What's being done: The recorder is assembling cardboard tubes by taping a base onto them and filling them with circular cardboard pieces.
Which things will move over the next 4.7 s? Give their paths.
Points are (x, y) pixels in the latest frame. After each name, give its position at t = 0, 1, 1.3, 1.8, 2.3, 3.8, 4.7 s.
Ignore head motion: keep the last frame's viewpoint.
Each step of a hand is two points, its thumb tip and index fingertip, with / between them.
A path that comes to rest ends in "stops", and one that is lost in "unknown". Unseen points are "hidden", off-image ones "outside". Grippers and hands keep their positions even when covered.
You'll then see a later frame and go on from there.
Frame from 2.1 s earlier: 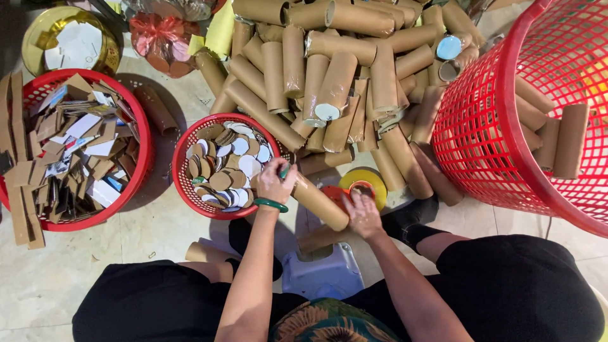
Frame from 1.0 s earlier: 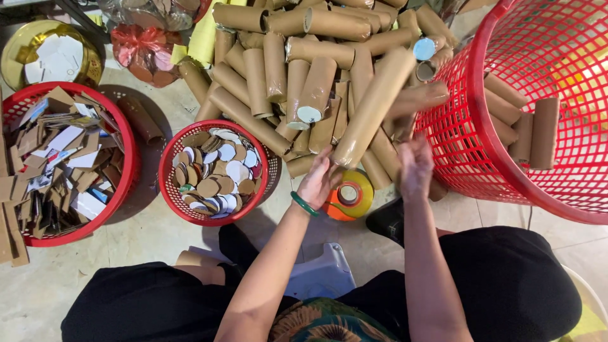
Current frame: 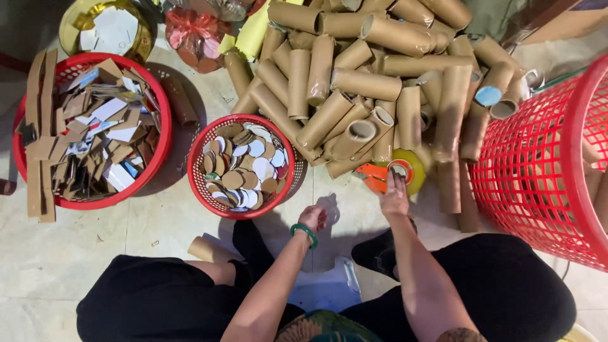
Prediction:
orange tape dispenser with yellow roll: (396, 173) (409, 190) stops
small red basket of cardboard discs: (241, 166) (245, 170) (243, 117) (323, 71) (360, 50) (376, 49) (373, 62)
short cardboard tube: hidden (385, 100) (368, 85) hidden hidden hidden hidden
left hand: (320, 206)/(320, 206) (276, 198)/(278, 194) (276, 164)/(280, 159) (315, 129)/(286, 132) (330, 107)/(299, 108) (327, 106)/(319, 94) (334, 117)/(333, 125)
right hand: (377, 191)/(392, 168) (387, 118)/(393, 111) (378, 114)/(378, 107) (364, 122)/(386, 107) (377, 117)/(388, 105) (386, 121)/(389, 111) (396, 135)/(393, 131)

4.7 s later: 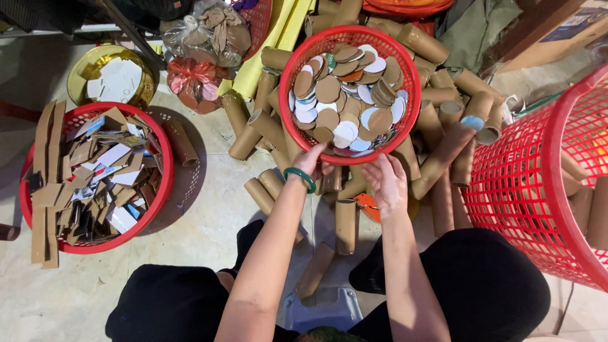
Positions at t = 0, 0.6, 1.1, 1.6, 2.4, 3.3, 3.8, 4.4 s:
small red basket of cardboard discs: (350, 95) (317, 13) (321, 61) (317, 73) (329, 92) (234, 103) (334, 84) (343, 85)
left hand: (324, 144)/(324, 151) (291, 58)/(288, 59) (315, 117)/(311, 119) (313, 121)/(315, 131) (301, 142)/(298, 145) (241, 151)/(251, 153) (297, 120)/(288, 120) (322, 142)/(310, 109)
right hand: (382, 157)/(380, 153) (395, 151)/(391, 145) (392, 159)/(391, 154) (380, 164)/(378, 156) (371, 159)/(371, 154) (354, 182)/(352, 179) (380, 110)/(392, 99) (338, 139)/(332, 99)

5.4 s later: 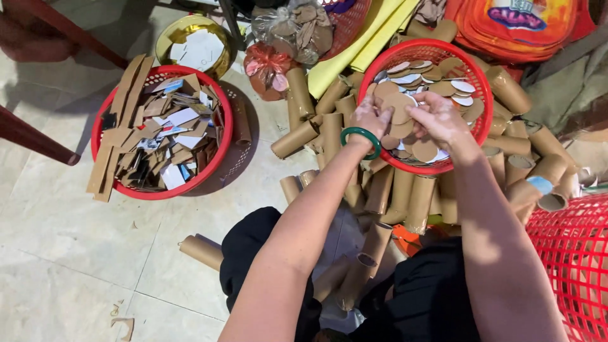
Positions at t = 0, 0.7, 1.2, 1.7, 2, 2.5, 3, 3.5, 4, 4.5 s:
red basket of cardboard scraps: (162, 132) (162, 132) (162, 132) (162, 132) (162, 132) (163, 140) (168, 143) (209, 164) (243, 164) (273, 166)
left hand: (393, 109)/(380, 104) (382, 114)/(372, 110) (375, 127)/(371, 114) (302, 141)/(301, 149) (263, 155)/(265, 161) (257, 180)/(251, 178) (266, 184)/(256, 170) (294, 177)/(293, 170) (298, 164)/(298, 156) (303, 181)/(305, 159)
right hand: (407, 106)/(407, 103) (389, 119)/(395, 112) (411, 109)/(414, 90) (304, 138)/(306, 129) (271, 161)/(270, 151) (253, 176)/(238, 166) (250, 175)/(241, 170) (286, 177)/(282, 173) (318, 194)/(314, 178) (343, 195)/(341, 180)

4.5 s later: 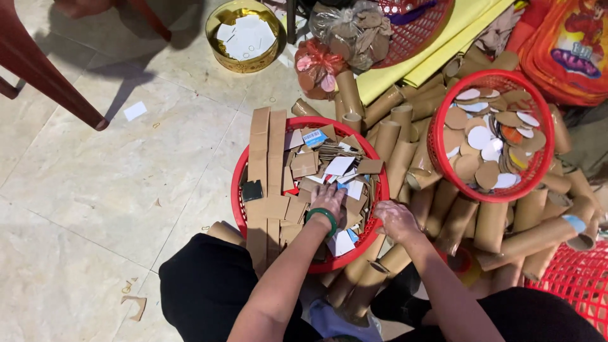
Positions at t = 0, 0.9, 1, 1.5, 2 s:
long cardboard strips: (266, 185) (266, 185) (266, 185) (267, 158) (313, 165)
left hand: (338, 213)/(342, 189) (355, 202)/(354, 199) (356, 200)/(354, 198) (281, 167)/(265, 156) (313, 185)/(297, 168)
right hand: (377, 233)/(377, 216) (364, 206)/(377, 189) (363, 203)/(374, 183) (364, 221)/(356, 193) (363, 212)/(359, 189)

